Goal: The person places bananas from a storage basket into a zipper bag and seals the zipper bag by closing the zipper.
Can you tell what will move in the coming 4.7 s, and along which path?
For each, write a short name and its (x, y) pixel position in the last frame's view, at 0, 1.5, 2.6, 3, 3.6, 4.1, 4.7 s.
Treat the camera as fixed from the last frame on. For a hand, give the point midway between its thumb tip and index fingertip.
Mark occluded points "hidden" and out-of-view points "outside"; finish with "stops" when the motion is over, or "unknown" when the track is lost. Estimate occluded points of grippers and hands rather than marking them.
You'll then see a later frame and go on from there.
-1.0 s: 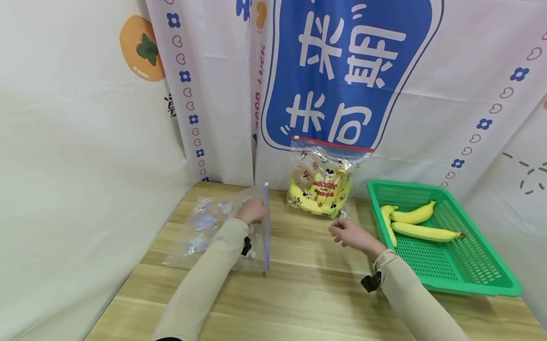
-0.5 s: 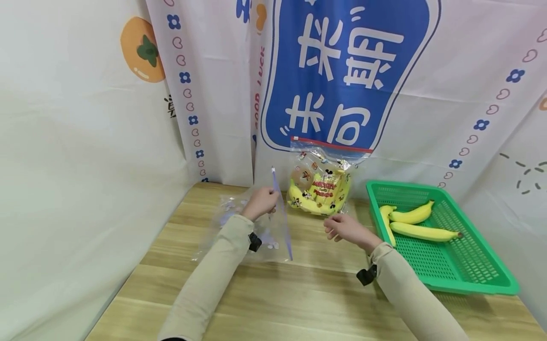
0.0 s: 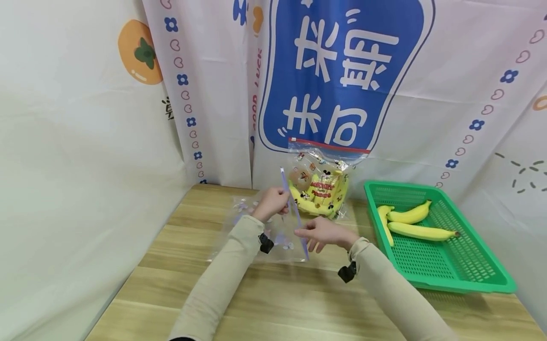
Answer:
clear zipper bag with purple seal: (269, 232) (277, 233) (284, 228) (288, 227) (290, 227) (288, 225) (287, 222)
left hand: (280, 198) (290, 198) (287, 196) (288, 200) (283, 200) (275, 197) (264, 195)
right hand: (290, 235) (295, 228) (306, 230) (308, 225) (313, 218) (317, 215) (320, 215)

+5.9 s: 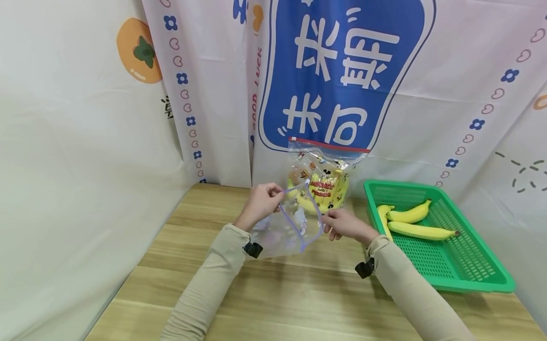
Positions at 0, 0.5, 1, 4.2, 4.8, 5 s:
yellow banana: (421, 232) (421, 232) (421, 232) (418, 247) stops
right hand: (314, 222) (333, 210) (369, 200) (408, 239) (403, 245) (403, 245)

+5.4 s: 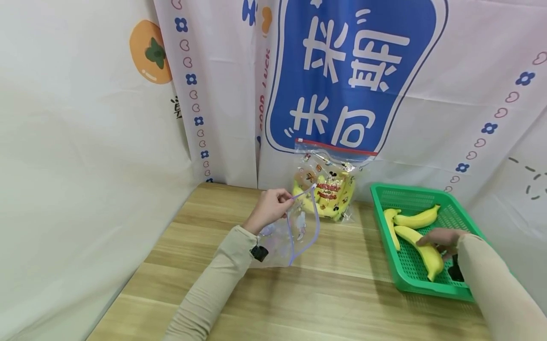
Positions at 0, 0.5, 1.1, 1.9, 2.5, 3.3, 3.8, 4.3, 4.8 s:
yellow banana: (426, 250) (424, 240) (415, 218) (386, 210) (361, 203) (333, 206) (327, 212) (323, 217) (315, 228)
right hand: (412, 246) (410, 239) (404, 211) (374, 201) (350, 195) (323, 199) (316, 205) (313, 206) (307, 217)

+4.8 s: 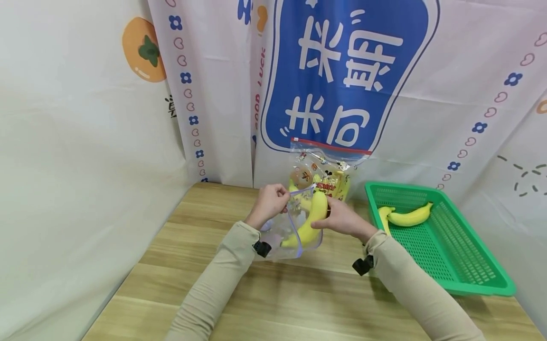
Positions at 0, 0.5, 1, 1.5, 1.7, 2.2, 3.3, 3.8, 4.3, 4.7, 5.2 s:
yellow banana: (311, 226) (303, 230) (291, 242) (282, 242) stops
right hand: (303, 216) (299, 225) (298, 233) (295, 233) (295, 232) (294, 232) (365, 189) (382, 196) (387, 208) (384, 216) (380, 216)

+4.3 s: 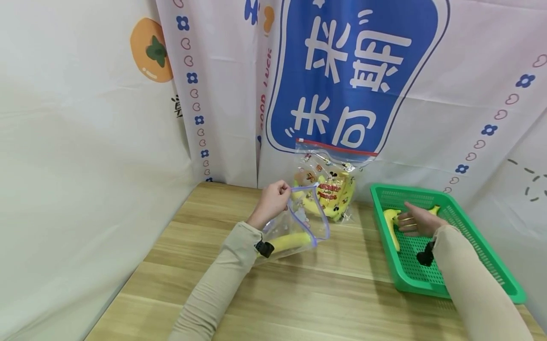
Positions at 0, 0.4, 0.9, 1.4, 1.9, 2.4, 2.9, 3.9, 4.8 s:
yellow banana: (391, 225) (391, 225) (391, 227) (391, 229) (391, 231) (393, 233) (395, 235) (399, 232) (398, 217)
right hand: (393, 210) (389, 219) (386, 219) (387, 221) (386, 224) (387, 226) (380, 232) (384, 226) (389, 213)

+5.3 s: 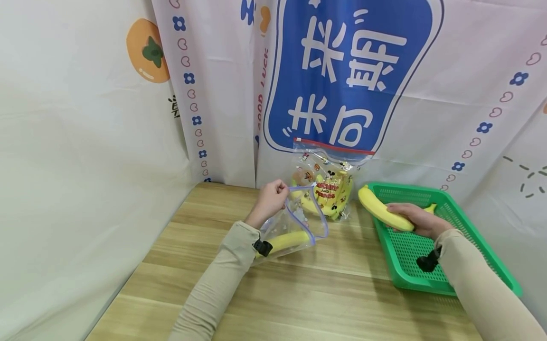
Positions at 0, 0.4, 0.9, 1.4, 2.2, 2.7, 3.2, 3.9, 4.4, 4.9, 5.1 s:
yellow banana: (382, 212) (368, 215) (355, 221) (339, 226) (322, 225) (315, 225) (308, 227) (293, 234) (289, 237) (281, 237) (281, 237)
right hand: (375, 208) (364, 213) (356, 218) (342, 221) (324, 218) (317, 218) (310, 219) (296, 221) (295, 222) (294, 228) (294, 230)

